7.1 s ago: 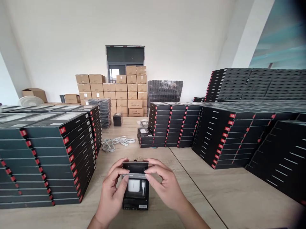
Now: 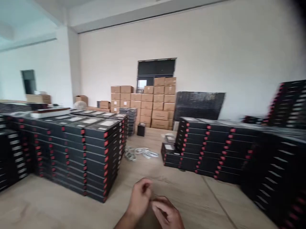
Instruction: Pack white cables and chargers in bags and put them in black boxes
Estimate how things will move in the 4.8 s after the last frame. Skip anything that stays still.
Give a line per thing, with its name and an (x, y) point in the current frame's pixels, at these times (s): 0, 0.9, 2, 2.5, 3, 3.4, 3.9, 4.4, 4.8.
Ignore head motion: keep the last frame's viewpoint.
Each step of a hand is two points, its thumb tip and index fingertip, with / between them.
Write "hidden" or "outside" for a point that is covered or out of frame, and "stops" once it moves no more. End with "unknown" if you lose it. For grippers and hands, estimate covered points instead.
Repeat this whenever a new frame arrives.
black windowed retail box: (170, 149) (161, 159) (152, 197) (153, 205) (149, 198) (137, 196) (128, 198) stops
clear plastic tray with white charger: hidden hidden hidden hidden hidden (180, 186) (169, 215) (171, 218) (172, 224)
coiled white cable: hidden hidden hidden hidden hidden hidden hidden (148, 156) (160, 173)
left hand: (157, 185)/(159, 189) (143, 171)/(151, 176) (153, 214)/(163, 184) (152, 222)/(169, 191) (152, 209)/(163, 183) (145, 197)/(145, 177) (164, 226)/(172, 207) outside/(173, 208) outside/(170, 204)
right hand: (154, 204)/(152, 210) (166, 170)/(159, 161) (167, 203)/(163, 185) (179, 213)/(167, 193) (169, 198)/(164, 199) (200, 185)/(201, 191) (170, 183)/(171, 192) (146, 158)/(147, 155) (161, 173)/(163, 177)

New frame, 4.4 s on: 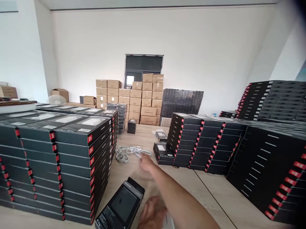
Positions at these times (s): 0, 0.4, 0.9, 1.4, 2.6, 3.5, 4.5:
clear plastic tray with white charger: (167, 221) outside stops
coiled white cable: (139, 155) (153, 172) (156, 206) (172, 224) (162, 208) (178, 220) (181, 212)
left hand: outside/(169, 209) outside/(166, 207) (161, 204)/(162, 205) outside/(175, 226) (161, 213)/(162, 218) (176, 218)/outside outside
right hand: (137, 157)/(138, 154) (154, 173)/(156, 177) (165, 214)/(163, 209) (181, 198)/(181, 209) (172, 204)/(169, 213) (182, 196)/(174, 193) (185, 190)/(178, 189)

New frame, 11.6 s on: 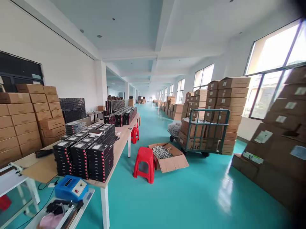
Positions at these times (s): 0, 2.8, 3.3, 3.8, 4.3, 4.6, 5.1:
clear plastic tray with white charger: hidden (120, 135) (120, 135) (120, 135) (122, 132) (124, 129) (122, 133)

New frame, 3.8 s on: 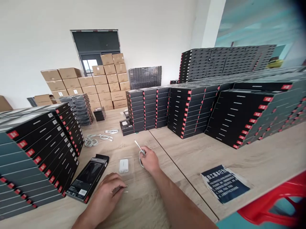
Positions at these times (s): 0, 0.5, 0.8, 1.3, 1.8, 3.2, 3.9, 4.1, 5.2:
clear plastic tray with white charger: (124, 172) (123, 172) (121, 171) (122, 172) (116, 154) (117, 156) (108, 154) (112, 154) (105, 159)
coiled white cable: (142, 158) (141, 157) (132, 151) (125, 160) (121, 155) (131, 158) (118, 159) (120, 160) (113, 166)
left hand: (124, 186)/(128, 189) (123, 182)/(126, 188) (119, 153)/(121, 156) (119, 180)/(113, 183) (113, 156)/(112, 152) (125, 164)/(122, 152) (112, 156)/(113, 153) (112, 156)/(114, 152) (109, 160)/(108, 148)
right hand: (142, 153)/(139, 150) (141, 153)/(139, 151) (131, 141)/(133, 143) (125, 150)/(128, 150) (122, 149)/(125, 148) (132, 139)/(130, 145) (121, 150)/(120, 142) (123, 149)/(121, 146) (121, 149)/(124, 150)

